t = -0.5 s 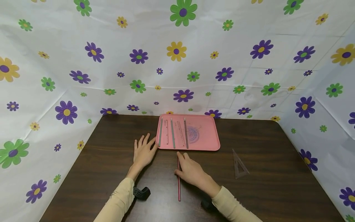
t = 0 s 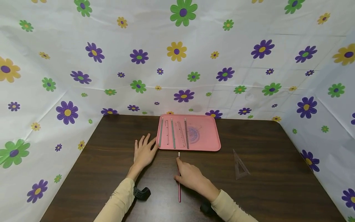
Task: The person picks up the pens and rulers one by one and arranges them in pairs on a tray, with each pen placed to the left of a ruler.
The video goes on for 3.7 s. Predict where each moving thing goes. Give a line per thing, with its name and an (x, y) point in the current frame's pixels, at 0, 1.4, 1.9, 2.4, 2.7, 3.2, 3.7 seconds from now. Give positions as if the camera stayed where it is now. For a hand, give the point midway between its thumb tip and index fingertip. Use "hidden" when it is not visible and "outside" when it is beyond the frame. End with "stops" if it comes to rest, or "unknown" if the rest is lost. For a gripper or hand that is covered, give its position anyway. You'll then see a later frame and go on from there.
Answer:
red pencil: (180, 177) (192, 156) (200, 136) stops
right hand: (178, 169) (192, 147) (201, 131) (204, 128) (203, 130) (202, 130) (210, 132)

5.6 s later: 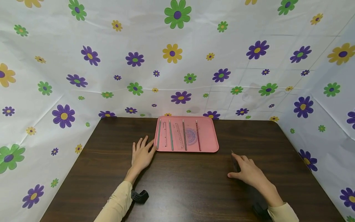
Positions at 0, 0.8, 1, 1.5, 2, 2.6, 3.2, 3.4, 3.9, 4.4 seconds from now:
clear triangular ruler: (237, 167) (234, 167) (233, 167) (232, 163) (223, 149) (214, 138) (209, 136) (208, 135) (205, 136) hidden
right hand: (233, 165) (236, 170) (236, 171) (234, 165) (226, 151) (216, 136) (209, 134) (207, 133) (206, 136) unknown

